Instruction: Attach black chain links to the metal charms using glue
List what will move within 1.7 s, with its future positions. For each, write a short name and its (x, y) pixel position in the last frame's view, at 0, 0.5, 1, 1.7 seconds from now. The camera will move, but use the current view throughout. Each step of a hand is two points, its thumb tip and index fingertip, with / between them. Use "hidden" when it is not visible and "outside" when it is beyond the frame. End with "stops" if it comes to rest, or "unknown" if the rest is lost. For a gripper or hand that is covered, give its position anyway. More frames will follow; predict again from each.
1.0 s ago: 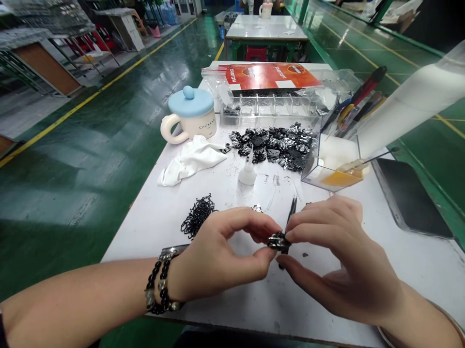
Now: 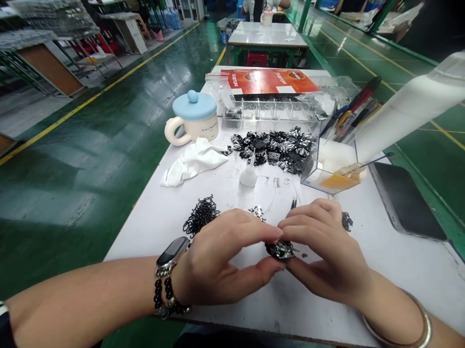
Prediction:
black and silver metal charm: (280, 249) (281, 251) (283, 255) (287, 256)
left hand: (279, 265)/(291, 239) (273, 261)/(286, 236) (277, 259)/(291, 256) (278, 259)/(286, 252)

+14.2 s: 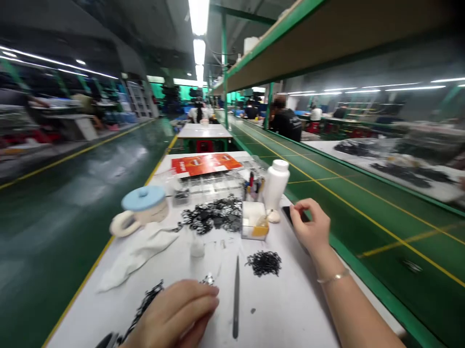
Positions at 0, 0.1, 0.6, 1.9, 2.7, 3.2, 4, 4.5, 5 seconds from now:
black and silver metal charm: hidden hidden hidden (211, 299) (225, 326) (225, 326) (226, 327) (226, 326) (229, 339)
small white glue bottle: (197, 247) (197, 247) (197, 247) (244, 222) (253, 277) (251, 280) (247, 280) (256, 261) (201, 249)
left hand: (185, 300)/(207, 294) (171, 276)/(186, 271) (191, 224)/(190, 218) (209, 311)/(216, 284) (225, 341)/(224, 316) (224, 340)/(224, 316) (226, 341)/(225, 315) (225, 342)/(224, 318) outside/(231, 331)
right hand: (293, 205)/(294, 205) (280, 214)/(283, 218) (270, 227)/(271, 231) (244, 219)/(248, 227) (250, 277)/(258, 279) (248, 279)/(254, 280) (245, 280)/(255, 280) (261, 251)/(267, 256) (207, 252)/(207, 237)

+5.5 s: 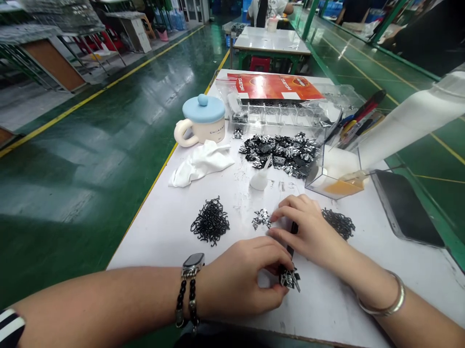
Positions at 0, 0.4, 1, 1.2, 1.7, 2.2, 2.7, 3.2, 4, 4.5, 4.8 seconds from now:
black and silver metal charm: (289, 278) (288, 274) (290, 271) (292, 273) (291, 271) (282, 247) (277, 238) stops
tiny black and silver metal piece: hidden (269, 221) (284, 224) (282, 222) (283, 225) (290, 237) (289, 233) (284, 237) stops
left hand: (281, 288)/(294, 276) (280, 282)/(293, 271) (285, 289)/(295, 260) (285, 288)/(297, 264) (283, 282)/(297, 261) (274, 259)/(284, 235) (272, 256)/(279, 233) (277, 257)/(278, 232) stops
right hand: (274, 228)/(276, 226) (277, 223)/(273, 226) (290, 225)/(285, 222) (286, 225)/(284, 221) (288, 229)/(287, 226) (290, 244)/(291, 239) (291, 238)/(292, 230) (286, 236)/(286, 236) (291, 235)/(290, 243) (284, 236)/(288, 245) (282, 236)/(285, 242)

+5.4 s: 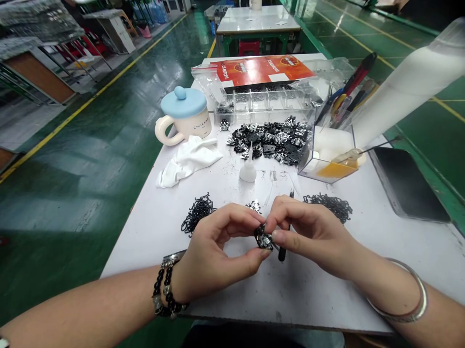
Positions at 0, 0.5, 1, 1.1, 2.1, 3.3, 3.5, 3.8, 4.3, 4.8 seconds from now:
left hand: (264, 257)/(262, 232) (265, 260)/(265, 235) (264, 255)/(261, 231) (265, 254)/(260, 230) (264, 247)/(255, 224) stops
right hand: (269, 237)/(268, 237) (270, 245)/(272, 242) (269, 233)/(271, 237) (269, 230)/(271, 235) (266, 225)/(268, 231) (265, 224)/(264, 230) (267, 228)/(264, 229) stops

